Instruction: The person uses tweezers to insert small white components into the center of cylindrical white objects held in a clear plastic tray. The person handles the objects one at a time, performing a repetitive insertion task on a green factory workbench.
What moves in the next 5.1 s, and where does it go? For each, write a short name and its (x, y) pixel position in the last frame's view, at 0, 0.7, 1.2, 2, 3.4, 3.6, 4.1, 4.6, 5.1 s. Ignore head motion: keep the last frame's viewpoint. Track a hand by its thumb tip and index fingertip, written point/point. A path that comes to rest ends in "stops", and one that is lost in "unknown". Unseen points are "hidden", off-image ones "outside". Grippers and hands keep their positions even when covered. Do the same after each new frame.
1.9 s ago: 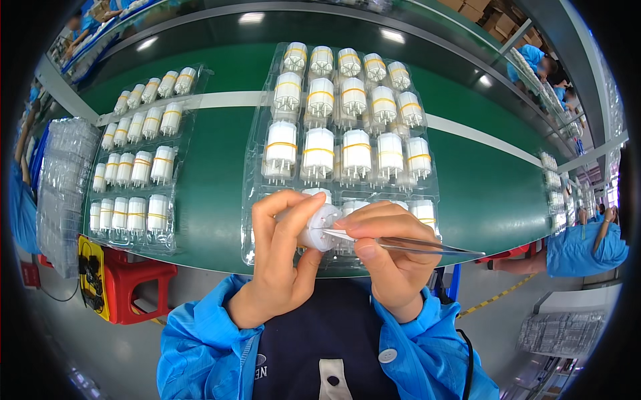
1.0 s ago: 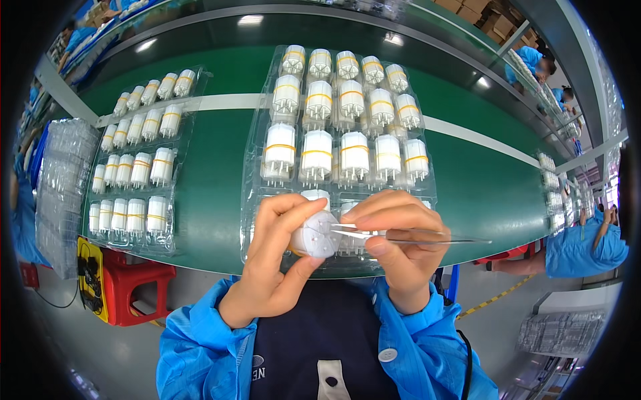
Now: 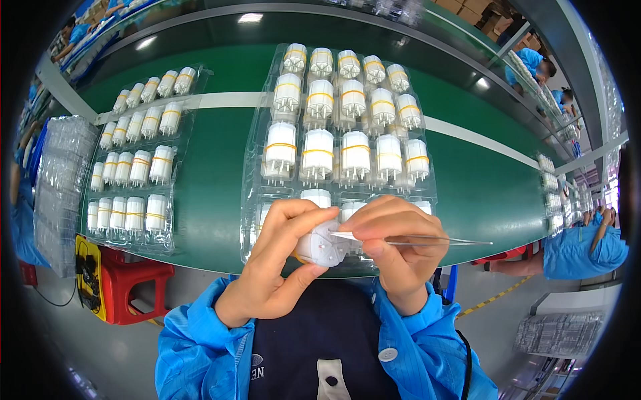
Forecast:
metal tweezers with white tips: (409, 240) (416, 252) (405, 241) (401, 238) (404, 237) (405, 236) (404, 244) (405, 252) (399, 252)
white cylinder with yellow band: (319, 243) (308, 229) (312, 236) (313, 233) (311, 241) (312, 240) (313, 240) (312, 238) (308, 234)
left hand: (324, 268)/(331, 212) (317, 247)/(313, 202) (316, 249)/(312, 206) (315, 243)/(315, 205) (327, 264)/(321, 213) (325, 263)/(320, 213) (324, 260)/(321, 213) (326, 257)/(317, 209) (320, 252)/(313, 210)
right hand: (355, 245)/(354, 232) (361, 255)/(361, 236) (356, 241)/(354, 226) (354, 243)/(353, 231) (347, 236)/(347, 225) (348, 236)/(347, 224) (340, 240)/(341, 229) (352, 247)/(352, 233) (334, 243)/(335, 230)

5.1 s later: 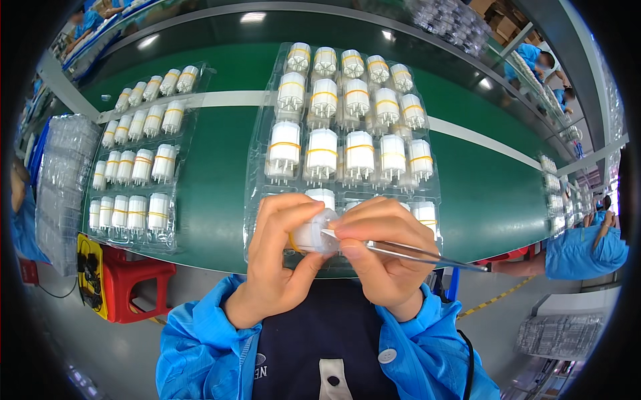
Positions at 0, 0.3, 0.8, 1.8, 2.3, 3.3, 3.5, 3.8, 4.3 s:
metal tweezers with white tips: (405, 252) (408, 238) (405, 240) (429, 215) (437, 213) (410, 245) (411, 243) stops
white cylinder with yellow band: (312, 233) (312, 238) (314, 239) (258, 205) (265, 202) (281, 196) stops
white cylinder with yellow band: (322, 198) (322, 198) (322, 198) (322, 198) (322, 198) (328, 230) stops
left hand: (324, 252)/(318, 209) (327, 255)/(316, 210) (329, 257)/(319, 210) (278, 220)/(256, 180) (319, 226)/(305, 188) (322, 249)/(331, 198) (322, 250)/(330, 197) (323, 248)/(329, 197) (324, 250)/(335, 195)
right hand: (339, 243)/(341, 229) (355, 238)/(354, 222) (349, 236)/(348, 223) (395, 222)/(389, 203) (410, 215)/(405, 195) (355, 248)/(355, 231) (357, 247)/(357, 229) (358, 243)/(358, 228) (354, 242)/(355, 230)

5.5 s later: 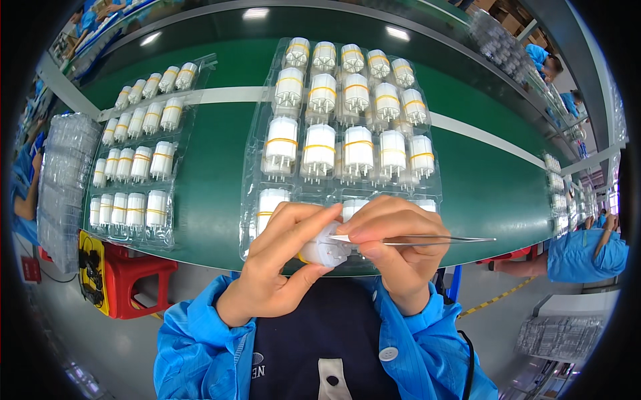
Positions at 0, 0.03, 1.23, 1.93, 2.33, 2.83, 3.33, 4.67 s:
metal tweezers with white tips: (411, 240) (411, 240) (407, 239) (405, 235) (401, 234) (403, 227) (408, 240) (406, 236)
white cylinder with yellow band: (324, 246) (324, 246) (317, 232) (318, 232) (315, 228) (318, 228) (322, 231) (318, 240)
left hand: (325, 267)/(335, 209) (324, 267)/(335, 209) (330, 250)/(323, 199) (326, 248)/(327, 202) (321, 245)/(325, 196) (318, 242)/(330, 196) (319, 246)/(333, 198) (329, 259)/(334, 208)
right hand: (355, 246)/(354, 234) (355, 247)/(353, 235) (353, 239)/(353, 223) (352, 240)/(349, 225) (351, 239)/(349, 228) (352, 233)/(349, 223) (344, 244)/(342, 228) (350, 245)/(351, 227)

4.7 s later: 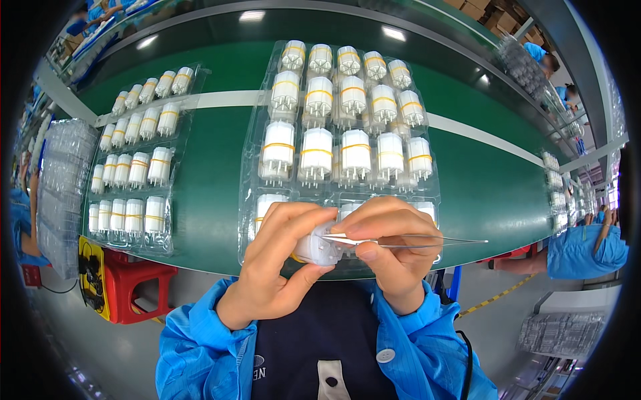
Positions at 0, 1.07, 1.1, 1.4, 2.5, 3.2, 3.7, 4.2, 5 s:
metal tweezers with white tips: (405, 241) (412, 239) (412, 241) (424, 250) (384, 253) (413, 261) (415, 259) (409, 255) (408, 256)
white cylinder with yellow band: (317, 245) (318, 247) (319, 248) (317, 257) (291, 226) (315, 247) (316, 250) (312, 248) (314, 243)
left hand: (328, 264)/(332, 213) (327, 265)/(335, 217) (326, 264)/(335, 216) (320, 267)/(326, 229) (303, 241)/(299, 191) (325, 256)/(324, 212) (323, 261)/(327, 212) (325, 268)/(327, 215) (319, 255)/(324, 211)
right hand: (348, 250)/(349, 232) (355, 240)/(353, 232) (353, 241)/(351, 234) (376, 257)/(370, 245) (314, 247)/(315, 226) (346, 262)/(347, 248) (345, 263)/(345, 246) (342, 256)/(340, 242) (340, 244)/(334, 237)

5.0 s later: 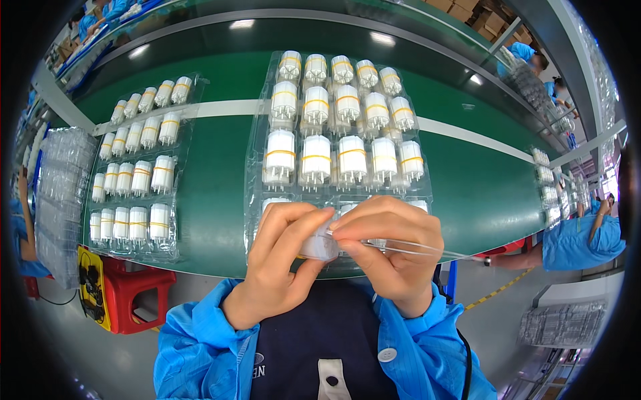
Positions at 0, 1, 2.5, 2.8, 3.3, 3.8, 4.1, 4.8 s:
metal tweezers with white tips: (407, 247) (401, 242) (394, 257) (402, 243) (400, 243) (401, 245) (408, 245) (391, 240)
white cylinder with yellow band: (319, 242) (315, 234) (315, 230) (319, 240) (317, 241) (317, 240) (303, 233) (311, 232)
left hand: (323, 253)/(328, 211) (315, 240)/(315, 203) (310, 239)/(320, 199) (326, 256)/(328, 207) (326, 258)/(328, 209) (318, 250)/(323, 212) (317, 245)/(303, 200) (316, 245)/(318, 200)
right hand: (344, 239)/(340, 233) (345, 244)/(345, 228) (328, 245)/(329, 232) (348, 246)/(348, 227) (344, 243)/(341, 230) (339, 237)/(335, 228) (353, 256)/(353, 237) (337, 241)/(335, 229)

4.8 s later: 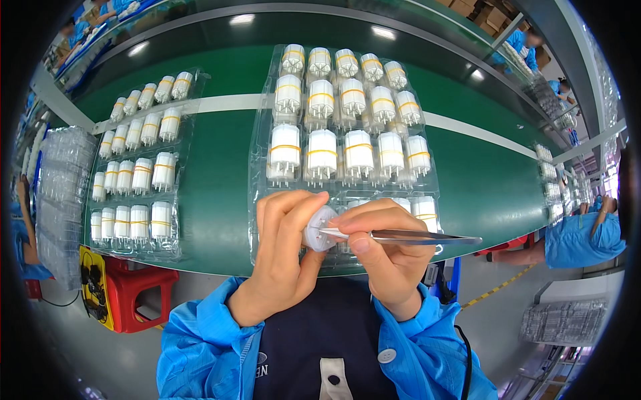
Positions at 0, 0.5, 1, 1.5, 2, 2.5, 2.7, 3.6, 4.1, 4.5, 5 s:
metal tweezers with white tips: (401, 237) (401, 236) (407, 233) (403, 241) (407, 240) (407, 231) (405, 245) (446, 192) (465, 212) (458, 213) (426, 244)
white cylinder with yellow band: (317, 229) (320, 228) (321, 236) (321, 239) (321, 242) (322, 240) (322, 240) (291, 207) (330, 215) (324, 210) hidden
white cylinder with yellow band: (358, 205) (358, 205) (358, 205) (358, 205) (358, 205) (358, 205) (358, 205) (358, 205) (358, 205) (389, 245) (347, 219)
right hand: (346, 239)/(344, 226) (342, 238)/(341, 228) (351, 240)/(351, 222) (348, 247)/(345, 230) (352, 243)/(350, 231) (352, 235)/(350, 226) (343, 236)/(339, 227) (427, 185)/(419, 171) (447, 207)/(439, 194) (435, 205)/(430, 190) (370, 245)/(374, 227)

